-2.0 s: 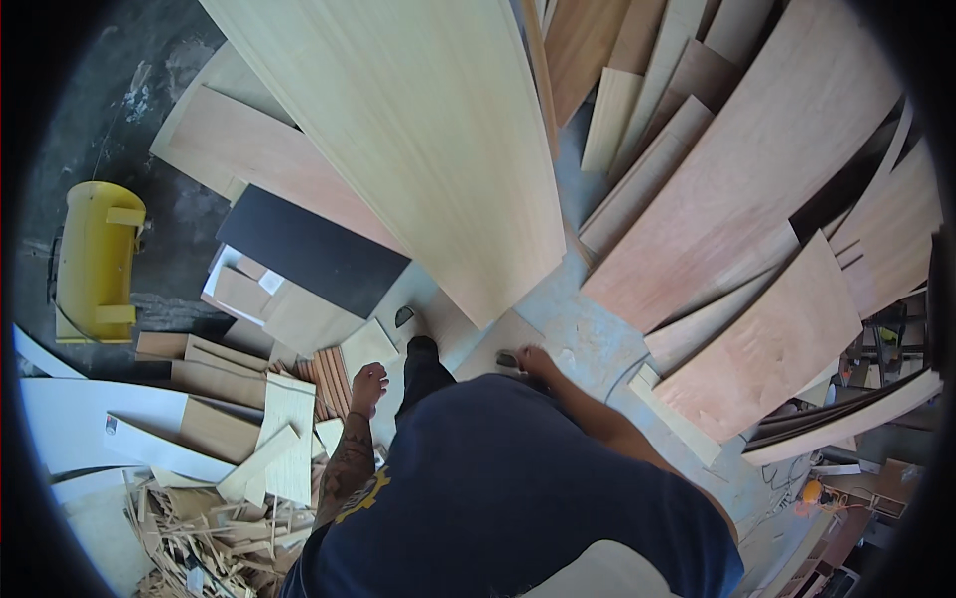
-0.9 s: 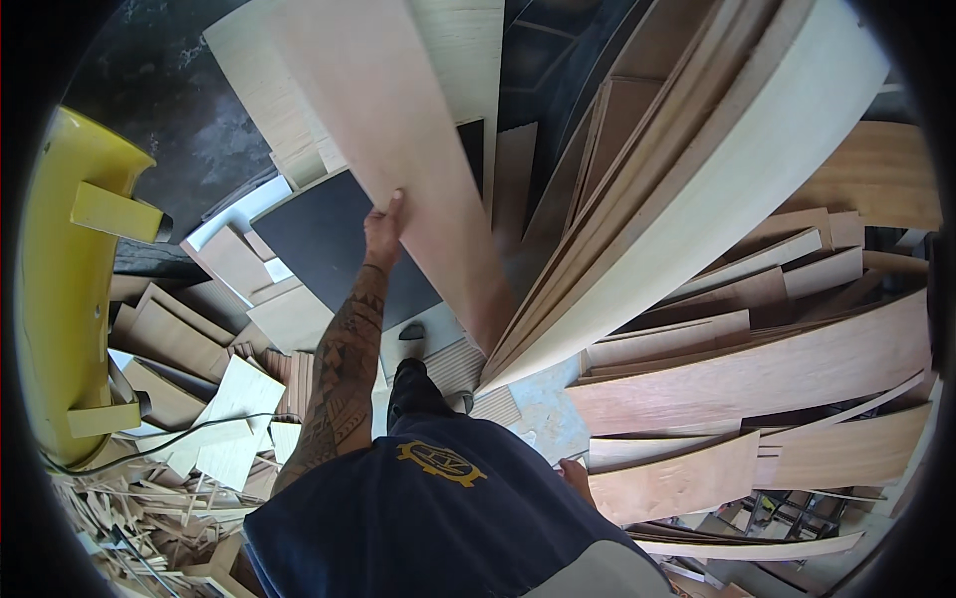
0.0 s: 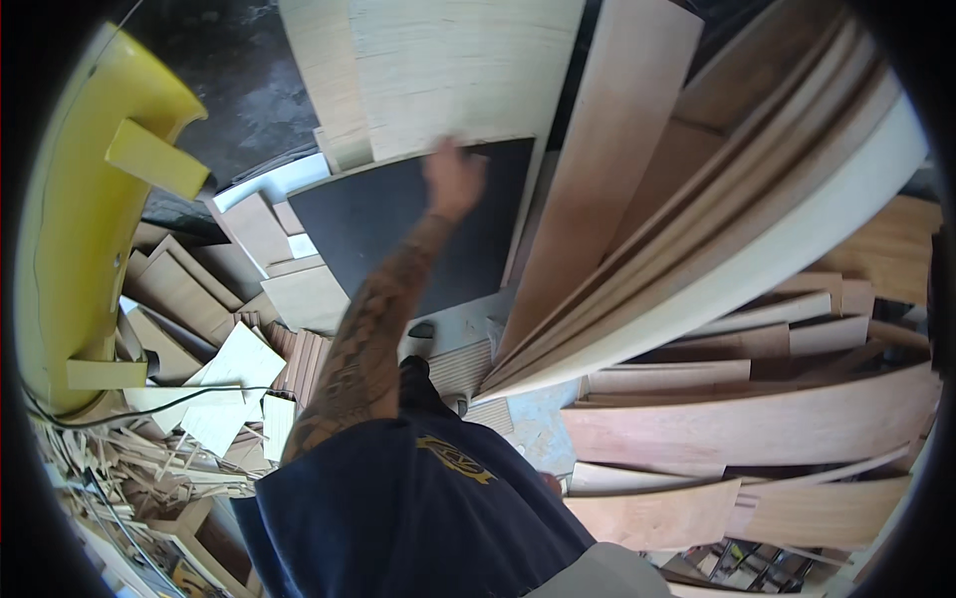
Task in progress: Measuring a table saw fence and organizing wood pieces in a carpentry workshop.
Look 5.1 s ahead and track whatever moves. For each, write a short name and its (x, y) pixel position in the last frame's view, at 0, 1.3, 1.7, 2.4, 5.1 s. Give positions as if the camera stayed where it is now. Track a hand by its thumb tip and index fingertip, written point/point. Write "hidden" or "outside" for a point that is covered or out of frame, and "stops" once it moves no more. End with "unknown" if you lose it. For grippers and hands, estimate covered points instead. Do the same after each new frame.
black-faced panel: (406, 227) (436, 295) (437, 295) (448, 276) (465, 388)
pale plywood panel with dark streaks: (463, 82) (463, 82) (463, 82) (475, 142) outside
left hand: (489, 159)/(465, 141) (407, 302)/(387, 297) (374, 164)/(346, 154) (385, 156)/(376, 144) unknown
right hand: (533, 469)/(538, 467) (449, 303)/(457, 261) (445, 306)/(451, 262) (448, 313)/(453, 271) outside/(627, 563)

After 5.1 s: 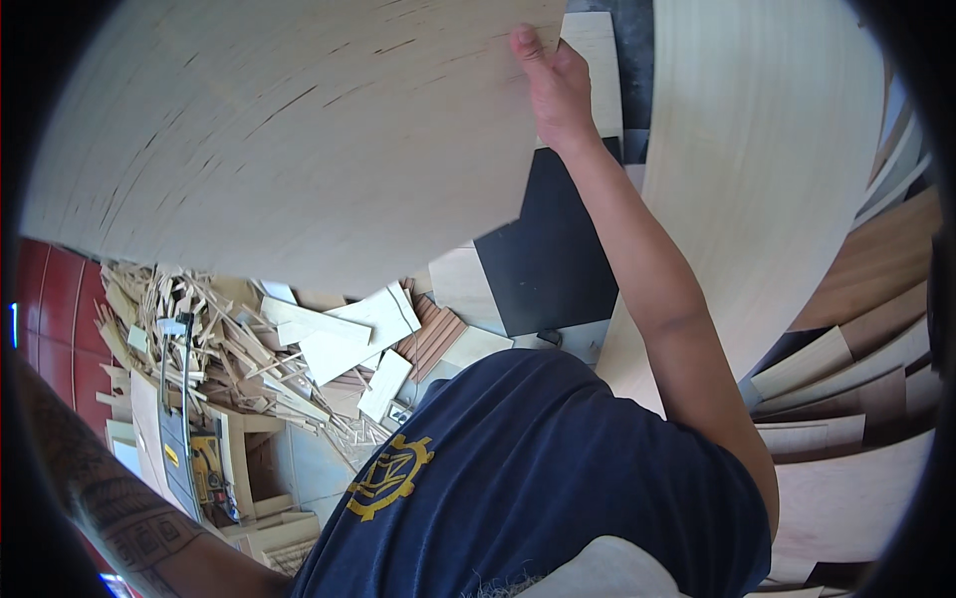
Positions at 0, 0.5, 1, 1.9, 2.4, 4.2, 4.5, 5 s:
pale plywood panel with dark streaks: (299, 135) (626, 192) (740, 249) (711, 296) (689, 243) (724, 183) (735, 216) (688, 366)
right hand: (516, 28)/(501, 36) (731, 180)/(701, 180) (805, 356)/(798, 369) (713, 244)/(744, 259) (645, 193)/(662, 181) (637, 191)/(670, 193) (627, 183)/(652, 206) (628, 310)/(652, 302)

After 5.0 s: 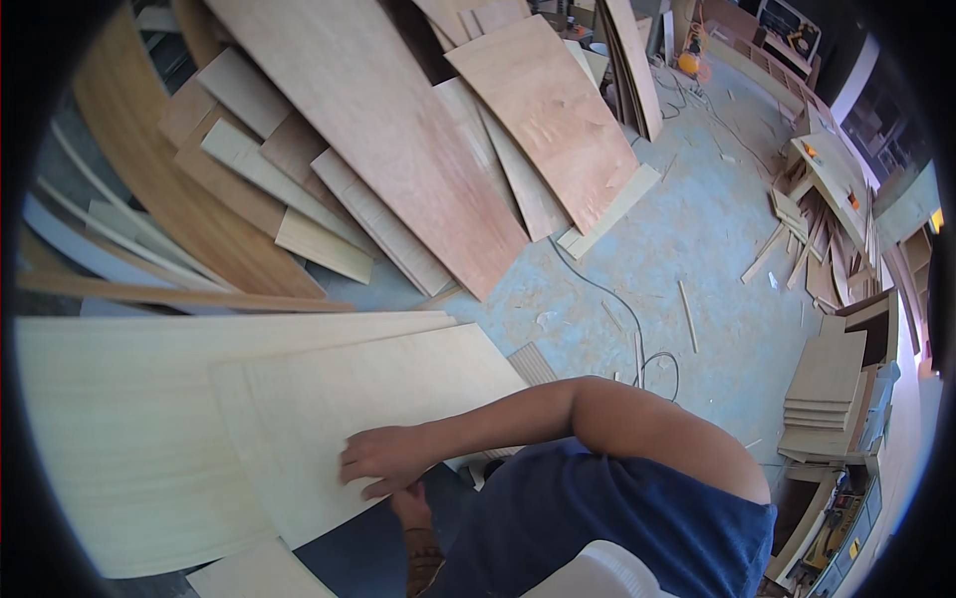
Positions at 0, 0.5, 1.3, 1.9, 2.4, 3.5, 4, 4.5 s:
pale plywood panel with dark streaks: (373, 411) (395, 396) (356, 408) (356, 408) (356, 408) (356, 408) hidden hidden
long pinkish plywood sheet: (373, 120) (373, 120) (373, 120) (373, 120) (373, 120) (357, 104) (317, 99) (341, 63)
left hand: (406, 471)/(400, 463) (405, 452)/(382, 446) (477, 291)/(469, 298) (445, 310)/(439, 321) (447, 319)/(450, 331) (307, 323)/(296, 324) (305, 339)/(299, 346) (332, 161)/(322, 166)
right hand: (372, 492)/(352, 477) (678, 345)/(687, 346) (647, 287)/(648, 294) (576, 234)/(580, 235) (465, 134)/(465, 143) (340, 91)/(344, 58) (321, 103)/(312, 71) (350, 92)/(348, 62)

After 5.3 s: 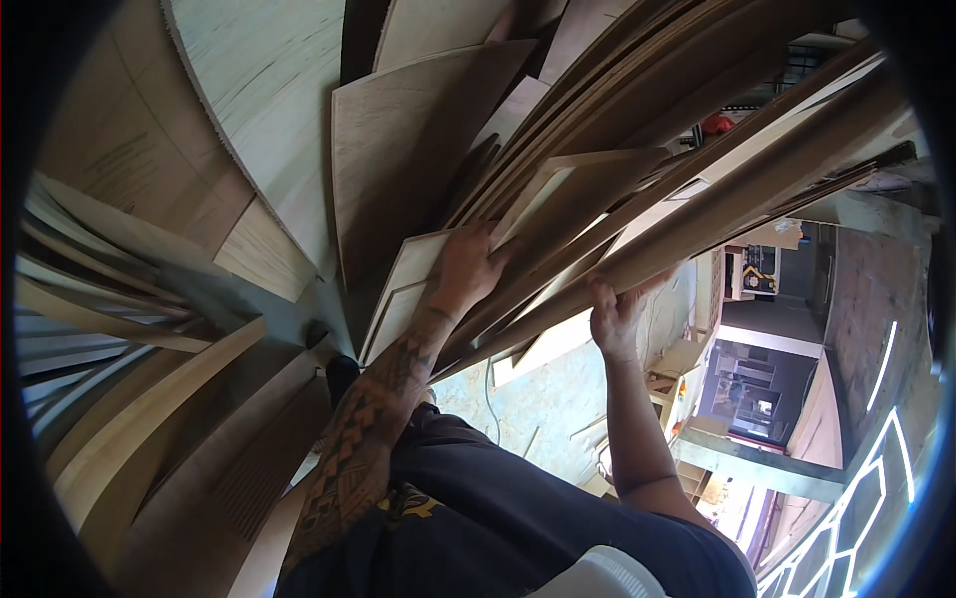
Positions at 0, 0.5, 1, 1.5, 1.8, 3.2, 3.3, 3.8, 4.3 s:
smooth pale plywood panel: (550, 217) (473, 235) (425, 161) (319, 2) hidden outside outside (416, 569) (405, 576)
long pinkish plywood sheet: (680, 232) (669, 197) (676, 144) (697, 143) (646, 370) stops
left hand: (516, 241)/(498, 226) (397, 249)/(390, 245) (199, 117)/(238, 181) unknown
right hand: (599, 276)/(672, 253) (580, 250)/(665, 221) (551, 215)/(636, 184) (545, 211)/(630, 182) (587, 280)/(583, 182) (635, 511)/(626, 492) (565, 493)/(554, 473) (488, 501)/(471, 483) (558, 407)/(558, 404)

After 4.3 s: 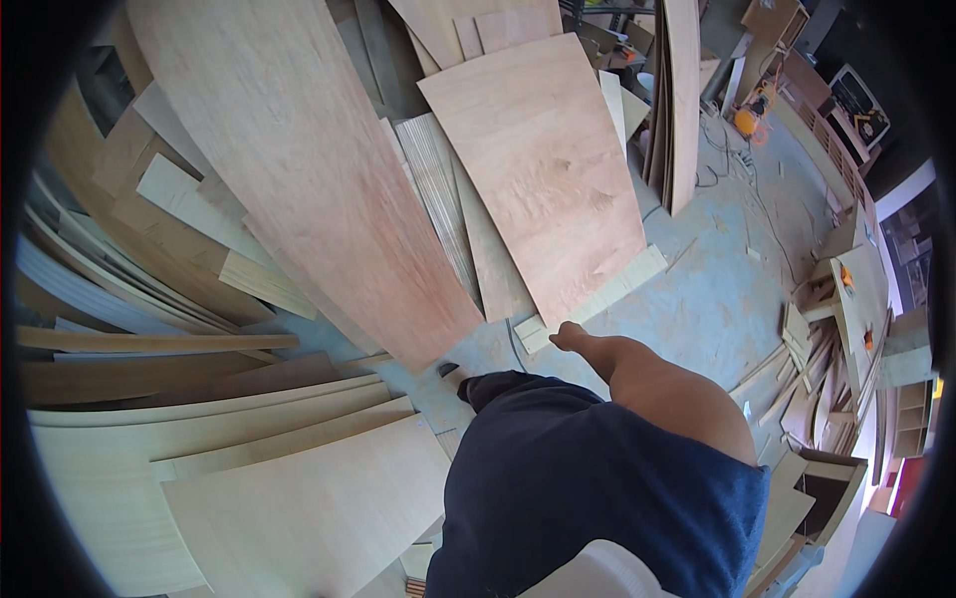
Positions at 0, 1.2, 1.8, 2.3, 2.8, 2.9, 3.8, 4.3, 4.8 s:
left hand: outside (359, 394)/(363, 398) (356, 378)/(357, 378) (368, 370)/(367, 374) (382, 353)/(377, 349) (391, 337)/(389, 331) (386, 349)/(385, 345) (403, 282)/(401, 286) (390, 311)/(392, 319)
right hand: (549, 335)/(562, 335) (506, 301)/(509, 305) (487, 348)/(496, 349) (492, 346)/(502, 350) (526, 305)/(531, 313) (540, 294)/(545, 302) (542, 376)/(545, 383) (543, 378)/(542, 388) (560, 338)/(560, 344)

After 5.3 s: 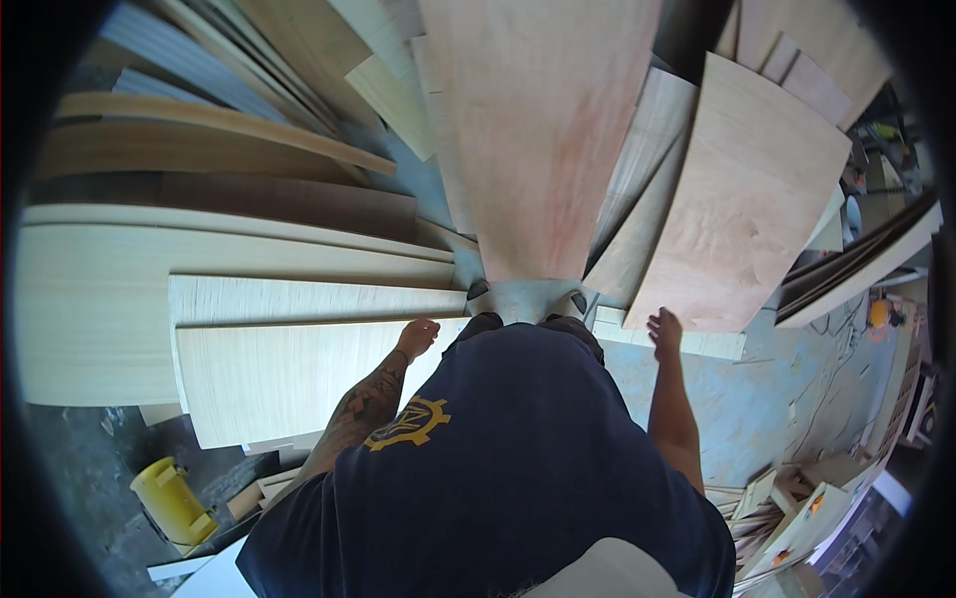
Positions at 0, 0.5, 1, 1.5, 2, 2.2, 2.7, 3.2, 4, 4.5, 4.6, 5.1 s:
long pinkish plywood sheet: (538, 112) (538, 112) (538, 112) (538, 112) outside outside outside outside (597, 12) outside stops
short tan plywood board: (438, 127) (438, 127) (438, 127) (438, 127) (438, 127) (438, 127) (438, 127) (461, 91) (449, 116) (448, 123) (451, 126) hidden
left hand: (437, 319)/(437, 325) (390, 312)/(392, 312) (390, 295)/(388, 301) (372, 192)/(371, 198) (304, 174)/(310, 175) (332, 190)/(337, 195) (426, 78)/(438, 83) (434, 59)/(445, 63) (439, 89)/(446, 83) (433, 62)/(441, 65) (434, 57)/(440, 57) (507, 108)/(502, 96)
right hand: (660, 305)/(657, 306) (593, 298)/(594, 302) (594, 224)/(592, 230) (454, 11)/outside outside outside outside outside outside (498, 147)/(528, 151) (520, 235)/(541, 246) (530, 408)/(524, 408)

